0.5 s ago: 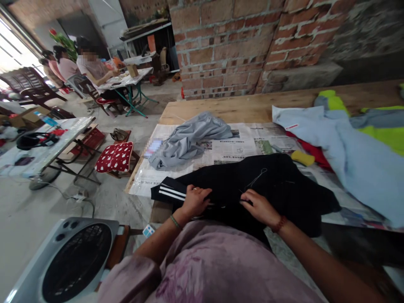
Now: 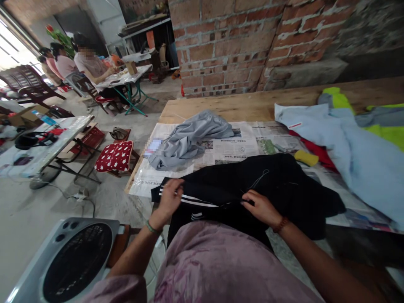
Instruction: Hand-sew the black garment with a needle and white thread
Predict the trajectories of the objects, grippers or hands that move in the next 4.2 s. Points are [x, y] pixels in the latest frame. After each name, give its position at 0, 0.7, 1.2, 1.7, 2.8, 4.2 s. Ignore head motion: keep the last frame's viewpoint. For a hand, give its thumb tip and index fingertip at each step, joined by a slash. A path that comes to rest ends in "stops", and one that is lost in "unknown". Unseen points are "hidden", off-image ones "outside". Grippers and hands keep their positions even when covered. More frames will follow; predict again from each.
left hand: [181, 188]/[186, 183] [223, 200]/[226, 202] [229, 207]/[228, 209] [225, 203]/[227, 206] [226, 203]/[229, 204] [232, 204]/[235, 203]
right hand: [243, 201]/[244, 203] [243, 202]/[243, 204] [243, 203]/[243, 206] [242, 204]/[243, 206] [240, 205]/[236, 206] [242, 202]/[239, 206]

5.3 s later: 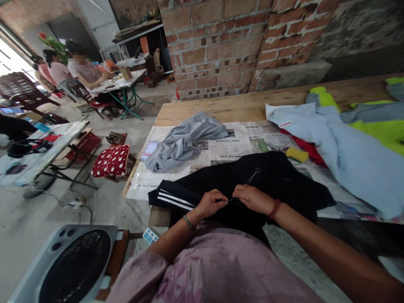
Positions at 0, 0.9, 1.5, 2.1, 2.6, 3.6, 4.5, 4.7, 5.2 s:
needle with white thread: [248, 180] [248, 180] [248, 180] [243, 182] [243, 183] [240, 188] stops
right hand: [239, 196]/[232, 200] [236, 197]/[230, 202] [230, 194]/[225, 193] [228, 193]/[226, 188] [227, 191]/[230, 196] [224, 194]/[230, 198] [226, 192]/[230, 198] [226, 192]/[231, 199] [224, 194]/[229, 201]

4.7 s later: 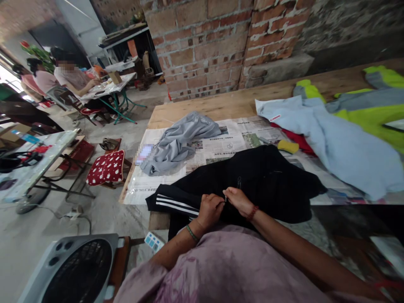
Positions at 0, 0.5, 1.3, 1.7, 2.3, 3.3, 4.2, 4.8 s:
right hand: [221, 190]/[226, 196] [219, 192]/[225, 198] [219, 196]/[224, 202] [229, 198]/[224, 193] [225, 202]/[224, 205] [233, 212]/[228, 212] [233, 212]/[228, 211] [231, 209]/[228, 212]

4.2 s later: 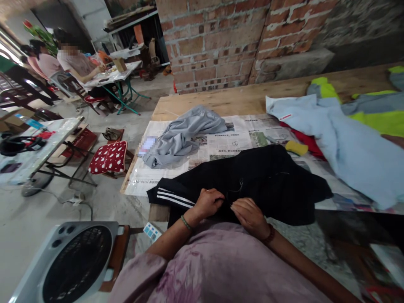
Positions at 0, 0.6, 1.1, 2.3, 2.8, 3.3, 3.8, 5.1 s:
needle with white thread: [237, 190] [236, 191] [235, 190] [229, 187] [227, 186] [229, 185] [226, 189] [229, 180]
left hand: [221, 201]/[226, 200] [224, 200]/[228, 200] [223, 200]/[226, 200] [218, 191]/[221, 190] [221, 198]/[224, 196] [219, 197]/[222, 198] stops
right hand: [236, 210]/[230, 209] [234, 206]/[231, 210] [232, 203]/[229, 204] [225, 187]/[224, 188] [226, 192]/[225, 193] [224, 196]/[222, 198] [227, 193]/[224, 194] [234, 163]/[227, 166]

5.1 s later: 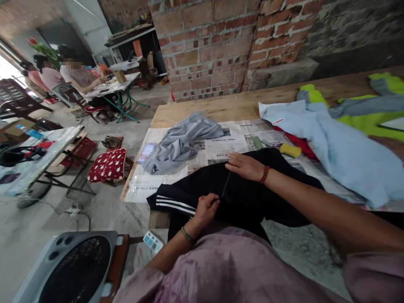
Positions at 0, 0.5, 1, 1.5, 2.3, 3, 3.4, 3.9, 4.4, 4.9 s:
needle with white thread: [227, 183] [233, 172] [238, 169] [244, 166] [241, 177] [247, 173] stops
left hand: [218, 200]/[221, 202] [218, 202]/[220, 202] [218, 202]/[220, 203] [218, 202]/[220, 202] [215, 201]/[218, 199] [168, 192]/[172, 179] [147, 188]/[148, 180] [217, 197]/[218, 196] [213, 197]/[218, 197] [222, 200]/[222, 192]
right hand: [231, 167]/[225, 170] [244, 136]/[238, 137] [256, 124]/[253, 125] [275, 113]/[270, 113] [236, 192]/[231, 195] [243, 196]/[238, 194] stops

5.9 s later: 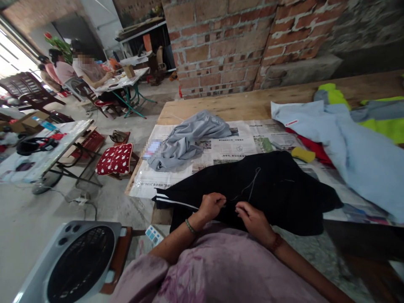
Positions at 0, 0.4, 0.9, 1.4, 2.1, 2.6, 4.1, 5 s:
needle with white thread: [252, 184] [248, 188] [248, 187] [246, 189] stops
right hand: [238, 208]/[235, 209] [233, 208]/[231, 210] [233, 206]/[230, 209] [230, 203]/[228, 205] [231, 205]/[228, 206] stops

